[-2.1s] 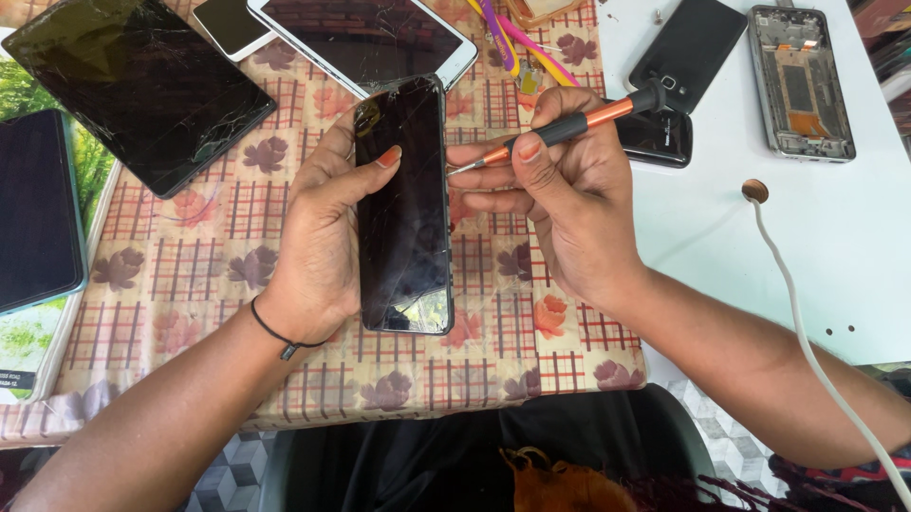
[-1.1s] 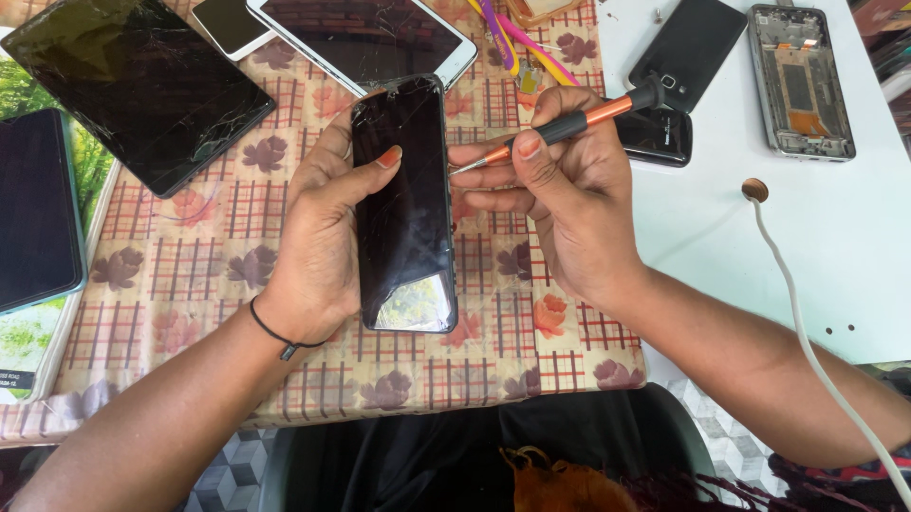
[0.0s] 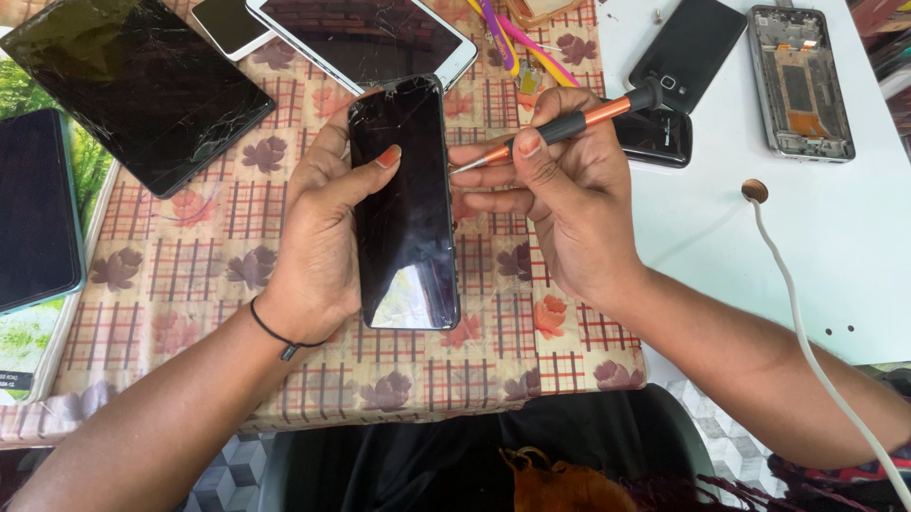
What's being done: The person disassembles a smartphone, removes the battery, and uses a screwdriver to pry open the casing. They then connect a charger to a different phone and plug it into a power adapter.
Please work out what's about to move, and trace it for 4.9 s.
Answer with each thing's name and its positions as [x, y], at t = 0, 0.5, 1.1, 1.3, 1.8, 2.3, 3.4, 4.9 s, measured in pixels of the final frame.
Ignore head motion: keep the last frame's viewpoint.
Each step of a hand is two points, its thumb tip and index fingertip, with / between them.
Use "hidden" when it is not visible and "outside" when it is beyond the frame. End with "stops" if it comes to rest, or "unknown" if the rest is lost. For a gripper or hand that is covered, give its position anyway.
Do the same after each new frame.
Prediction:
cracked black smartphone with open back: [404, 203] [404, 196] [411, 199] [420, 202] [437, 199] [463, 159] [529, 168] [526, 166]
orange and black screwdriver: [558, 129] [576, 122] [570, 139] [530, 168] [520, 169] [540, 140] [561, 122] [564, 121]
left hand: [394, 155]/[399, 93] [390, 152]/[373, 76] [405, 156]/[374, 80] [422, 167]/[380, 81] [431, 171]/[390, 82] [417, 154]/[395, 71] [487, 256]/[506, 206] [487, 263]/[498, 192]
right hand: [529, 133]/[530, 127] [538, 114]/[524, 125] [545, 114]/[511, 95] [490, 136]/[464, 130] [473, 162]/[458, 154] [504, 133]/[489, 117] [545, 123]/[517, 103] [550, 108]/[522, 104]

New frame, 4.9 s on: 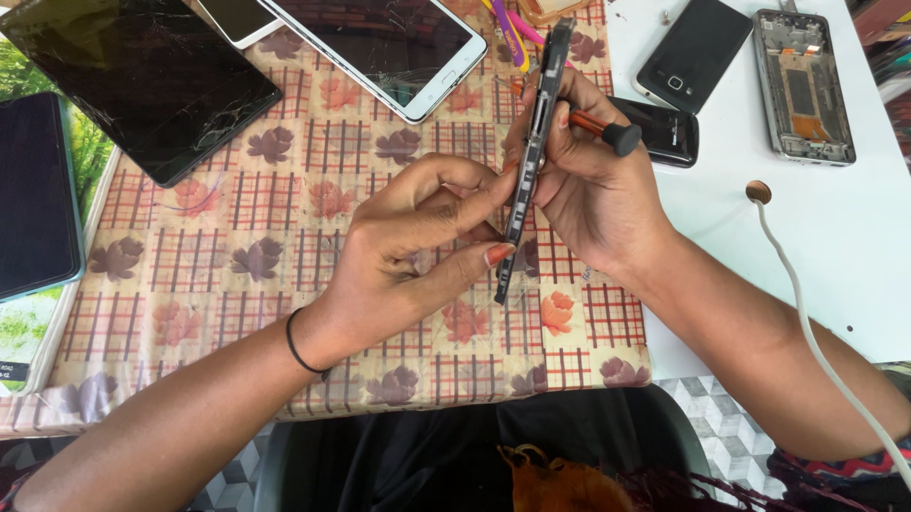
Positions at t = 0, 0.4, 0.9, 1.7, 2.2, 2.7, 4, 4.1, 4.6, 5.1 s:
cracked black smartphone with open back: [534, 162] [486, 176] [456, 205] [438, 209] [440, 225] [444, 238] [448, 241] [450, 240] [452, 242] [443, 251]
orange and black screwdriver: [572, 118] [548, 143] [528, 160] [559, 154] [576, 153] [571, 140] [571, 144] [571, 143] [571, 148] [567, 153]
left hand: [493, 259]/[506, 188] [471, 214]/[424, 91] [450, 169]/[452, 130] [429, 153]/[444, 96] [437, 167]/[450, 90] [442, 183]/[470, 101] [444, 186]/[470, 107] [445, 185]/[467, 108] [451, 193]/[459, 103] [444, 196]/[471, 125]
right hand: [559, 105]/[530, 100] [510, 127]/[493, 111] [491, 143]/[470, 127] [531, 146]/[497, 104] [520, 182]/[515, 111] [502, 193]/[526, 119] [505, 225]/[531, 130] [505, 226]/[532, 129] [511, 232]/[534, 137] [493, 229]/[531, 143]

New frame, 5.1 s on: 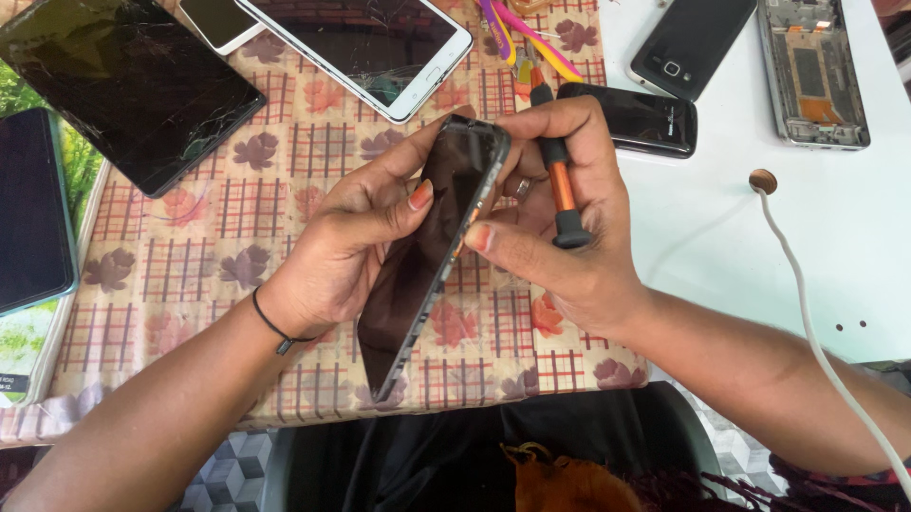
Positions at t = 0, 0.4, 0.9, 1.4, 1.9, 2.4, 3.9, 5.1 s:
cracked black smartphone with open back: [433, 253] [422, 262] [407, 272] [404, 268] [416, 262] [438, 235] [390, 160] hidden
orange and black screwdriver: [554, 149] [555, 145] [580, 143] [580, 143] [571, 140] [550, 113] [537, 116] [533, 116]
left hand: [430, 197]/[461, 121] [425, 192]/[470, 144] [434, 207]/[497, 171] [435, 224]/[495, 212] [437, 201]/[496, 162] [430, 171]/[451, 108] [377, 111]/[351, 55] unknown
right hand: [480, 230]/[516, 139] [466, 238]/[514, 151] [453, 237]/[520, 165] [454, 229]/[521, 169] [458, 208]/[519, 150] [470, 183]/[510, 109] [501, 118]/[507, 94] [498, 115]/[500, 98]

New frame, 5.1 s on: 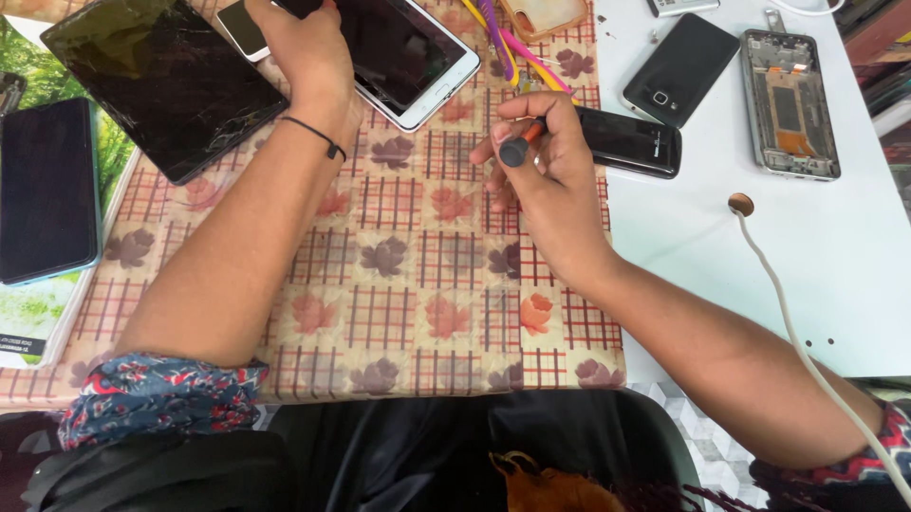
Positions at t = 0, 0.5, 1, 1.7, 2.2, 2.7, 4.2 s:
cracked black smartphone with open back: hidden hidden [413, 39] [436, 35] hidden hidden [384, 34]
orange and black screwdriver: [532, 134] [533, 136] [546, 119] [563, 136] [549, 126] stops
right hand: [500, 131]/[503, 116] [503, 132]/[504, 118] [511, 124]/[521, 98] [508, 146]/[534, 114] [498, 146]/[527, 115] [503, 140]/[525, 106] [514, 134]/[525, 115]

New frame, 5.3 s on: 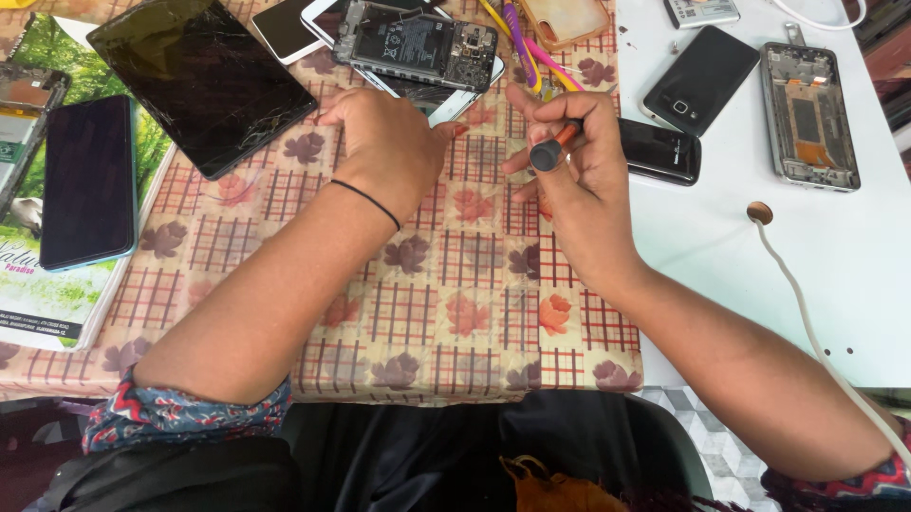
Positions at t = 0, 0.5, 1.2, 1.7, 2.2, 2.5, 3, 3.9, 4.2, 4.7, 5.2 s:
cracked black smartphone with open back: [416, 44] [416, 44] [430, 25] stops
orange and black screwdriver: [567, 135] [565, 136] [561, 138] [533, 156] [502, 243] [510, 241] [533, 224] [547, 154] [547, 156] [590, 136] [536, 150]
small glossy black phone: [651, 151] [651, 151] [651, 151] [651, 151] [651, 151] [639, 147] [637, 170] [484, 199] [491, 198] [479, 155] [388, 87]
white tablet with cracked screen: [410, 68] [411, 68] [430, 53] [423, 62] stops
left hand: [450, 136]/[399, 120] [452, 124]/[383, 97] [468, 99]/[393, 81] [479, 113]/[417, 127] [502, 142]/[510, 123] [556, 176]/[587, 122] [599, 211]/[603, 141] [491, 226]/[510, 150] [500, 230]/[514, 149] [496, 164]/[480, 127] [411, 31]/[408, 21]
right hand: [535, 139]/[546, 121] [534, 141]/[544, 121] [529, 143]/[538, 125] [490, 186]/[496, 175] [458, 281]/[469, 261] [461, 278]/[470, 257] [479, 262]/[485, 244] [503, 180]/[503, 157] [514, 203]/[501, 128] [550, 152]/[554, 97] [519, 182]/[487, 152]

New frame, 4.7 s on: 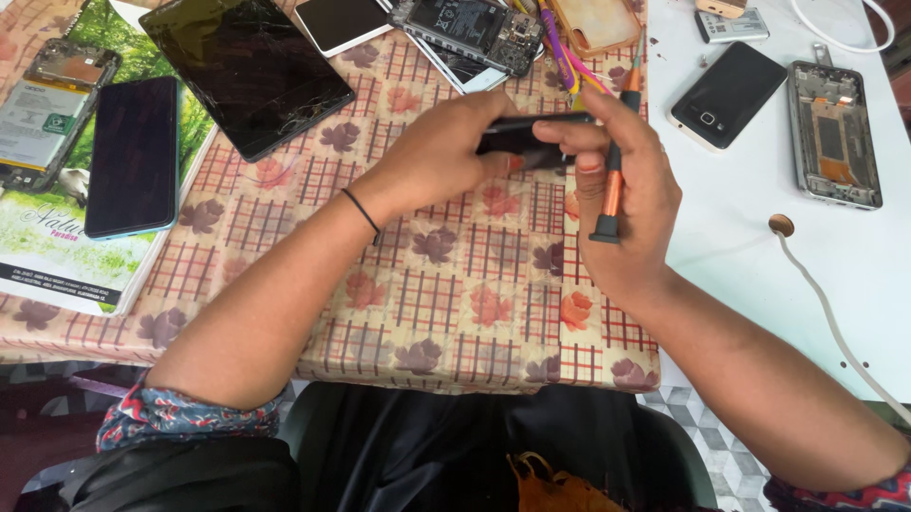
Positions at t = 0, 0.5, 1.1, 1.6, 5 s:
orange and black screwdriver: [622, 139] [563, 152] [532, 155] [420, 214] [420, 214]
small glossy black phone: [534, 141] [448, 75] [432, 100] [459, 113] [507, 150]
left hand: [520, 165]/[507, 128] [450, 30]/[447, 22] [428, 43]/[435, 42] [445, 73]/[439, 54] unknown
right hand: [581, 153]/[588, 101] [544, 183]/[516, 151] [548, 199]/[498, 133] [519, 167]/[528, 124] [493, 208]/[516, 109]

